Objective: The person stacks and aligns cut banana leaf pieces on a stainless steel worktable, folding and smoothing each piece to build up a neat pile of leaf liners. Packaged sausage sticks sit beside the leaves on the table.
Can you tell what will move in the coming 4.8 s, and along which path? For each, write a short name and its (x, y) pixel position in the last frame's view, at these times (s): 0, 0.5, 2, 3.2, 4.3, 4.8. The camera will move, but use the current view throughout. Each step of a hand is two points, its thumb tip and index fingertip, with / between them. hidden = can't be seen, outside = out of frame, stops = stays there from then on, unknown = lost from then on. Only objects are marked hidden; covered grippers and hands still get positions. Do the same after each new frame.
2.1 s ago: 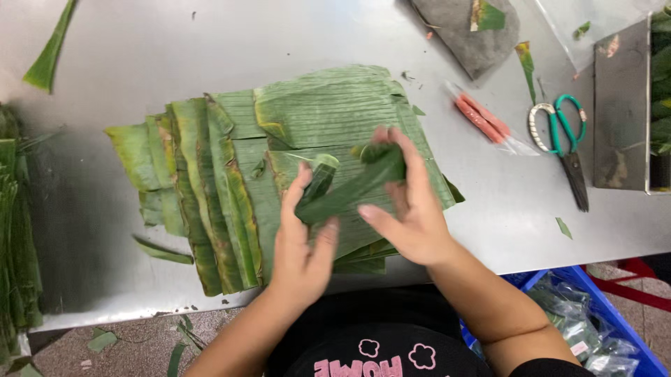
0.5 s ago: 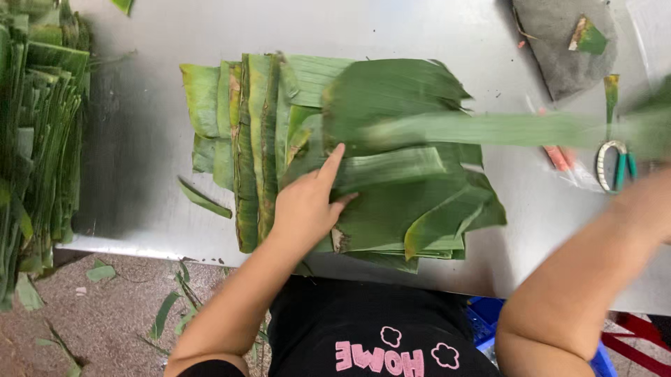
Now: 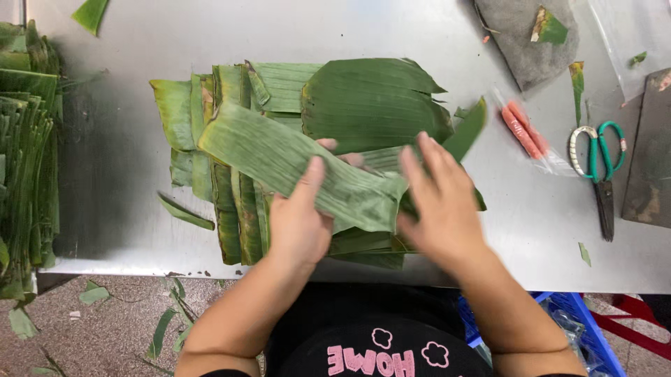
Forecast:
rolled banana leaf parcel: hidden hidden (358, 209) (369, 179) (410, 197) (553, 183)
wrapped sausage stick: (518, 132) (518, 132) (367, 216) hidden hidden hidden
long pale leaf strip: (304, 168) (364, 193) hidden hidden hidden hidden
left hand: (321, 166)/(333, 147) (332, 176)/(348, 170) (347, 237)/(358, 220) (311, 199)/(320, 186) (371, 215)/(361, 165) (394, 242)/(403, 200)
right hand: (401, 221)/(400, 180) (356, 283)/(344, 261) (390, 253)/(382, 219) (387, 183)/(387, 158) (437, 196)/(440, 158) (572, 203)/(584, 186)

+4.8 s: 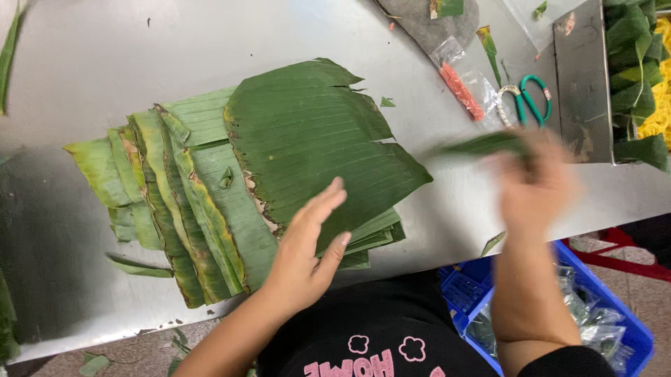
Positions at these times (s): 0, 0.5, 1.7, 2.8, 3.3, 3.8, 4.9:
rolled banana leaf parcel: hidden hidden hidden hidden hidden (301, 184) (290, 165)
wrapped sausage stick: (461, 91) (461, 91) (461, 91) (461, 91) (461, 91) (292, 198) hidden
dark green ragged leaf sheet: (315, 147) (315, 140) outside (296, 176) (308, 175) hidden hidden
left hand: (346, 239)/(344, 197) (300, 241)/(301, 223) (277, 233)/(286, 185) (296, 237)/(296, 202) (281, 224)/(286, 206) (298, 219)/(298, 200) (256, 197)/(256, 184)
right hand: (509, 159)/(514, 140) (588, 118)/(606, 155) (438, 47)/(439, 11) outside (419, 139)/(420, 130) (339, 229)/(317, 194) (314, 170)/(318, 121)

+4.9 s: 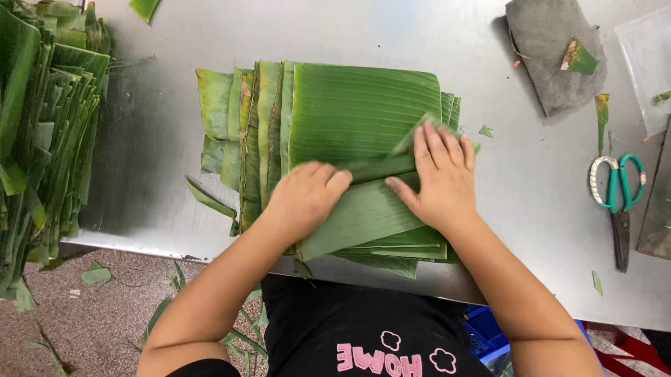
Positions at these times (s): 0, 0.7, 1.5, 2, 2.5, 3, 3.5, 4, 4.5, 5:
grey folded cloth: (554, 54) (554, 54) (554, 54) (554, 54) (554, 54) (556, 15) (556, 17) (555, 19) (535, 25) (541, 29)
triangular leaf scrap: (578, 59) (578, 59) (578, 59) (578, 59) (578, 59) (578, 59) (578, 59) (565, 48) (530, 72) (510, 86)
rolled banana leaf parcel: (375, 168) (377, 160) (436, 217) hidden hidden hidden hidden hidden hidden hidden
left hand: (333, 185)/(339, 173) (335, 167)/(333, 162) (398, 239)/(422, 202) (386, 245)/(394, 197) (387, 237)/(393, 196) (387, 231)/(391, 194) stops
right hand: (394, 180)/(418, 138) (423, 160)/(429, 121) (492, 211)/(464, 168) outside (558, 103)/(584, 89) (546, 54)/(554, 47) (548, 62)/(544, 48) (543, 72)/(555, 62) (525, 74)/(536, 45) (473, 205)/(465, 184)

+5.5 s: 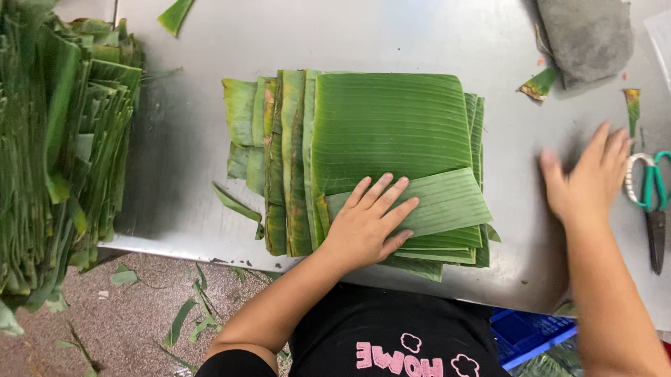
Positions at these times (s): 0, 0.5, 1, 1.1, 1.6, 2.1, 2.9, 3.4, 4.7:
wrapped sausage stick: hidden hidden hidden hidden hidden hidden (355, 37) (355, 37) (371, 140)
bright green square leaf sheet: (391, 131) (391, 131) (391, 131) (391, 131) (391, 131) (387, 167) (472, 102) (557, 79) hidden
pale rectangular leaf strip: (417, 205) (400, 214) (397, 214) (397, 214) (398, 214) (385, 205) (362, 188) hidden hidden
left hand: (407, 234)/(413, 200) (331, 217)/(338, 199) (299, 228)/(296, 205) (355, 257)/(364, 225) (376, 263)/(380, 218) (285, 217)/(297, 205) (372, 257)/(378, 247) (395, 191)/(386, 156) (352, 170)/(364, 151)
right hand: (549, 151)/(618, 122) (507, 145)/(511, 119) (497, 260)/(495, 227) (492, 248)/(483, 222) (504, 279)/(503, 251) (457, 249)/(447, 203) (601, 114)/(566, 96) (615, 91)/(624, 76) (390, 163)/(382, 138)

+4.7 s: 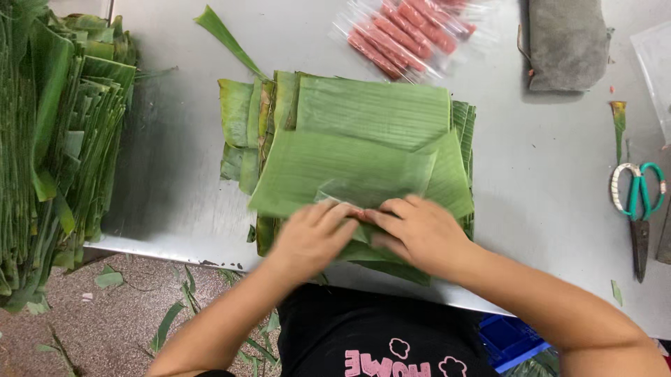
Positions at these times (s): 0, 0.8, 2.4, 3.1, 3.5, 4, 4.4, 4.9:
rolled banana leaf parcel: (362, 204) (354, 196) (325, 87) (385, 89) (453, 168) outside hidden hidden
pale green square leaf sheet: (372, 115) (372, 115) (372, 115) (372, 115) (372, 115) (372, 115) (338, 106) (336, 112)
left hand: (340, 234)/(353, 215) (299, 221)/(309, 199) (274, 102)/(276, 88) (342, 126)/(329, 48) (413, 191)/(438, 134) (364, 209)/(379, 159) (341, 192)/(353, 133) (361, 179)/(350, 99)
right hand: (380, 235)/(372, 208) (411, 204)/(398, 187) (387, 95)/(374, 62) (425, 87)/(457, 20) (527, 169)/(505, 136) outside (420, 90)/(442, 26) (394, 82)/(401, 53)

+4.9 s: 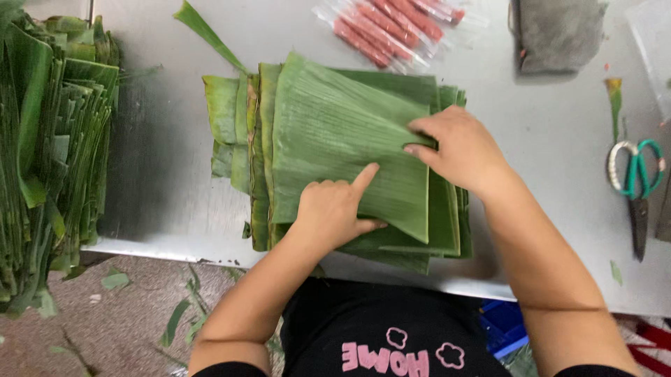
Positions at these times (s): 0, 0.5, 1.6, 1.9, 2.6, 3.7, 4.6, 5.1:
rolled banana leaf parcel: hidden hidden hidden hidden (379, 203) (362, 157) (436, 204) hidden
wrapped sausage stick: (362, 44) (362, 44) (362, 44) (390, 79) hidden hidden hidden hidden
pale green square leaf sheet: (351, 152) (354, 187) (370, 181) (365, 183) hidden hidden hidden hidden
dark leaf sheet with yellow spot: (398, 86) (398, 86) (398, 86) (398, 86) (398, 86) (398, 86) (398, 86) (356, 124)
left hand: (382, 229)/(371, 164) (399, 222)/(367, 151) (316, 231)/(318, 200) (333, 230)/(342, 216) (343, 215)/(355, 202) (323, 176)/(322, 156) (406, 218)/(422, 196) (344, 168)/(340, 153)
right hand: (407, 153)/(411, 129) (542, 146)/(545, 127) (408, 56)/(416, 45) (407, 106)/(411, 97) (411, 210)/(404, 195) (408, 164)/(394, 139) (478, 200)/(455, 180) unknown

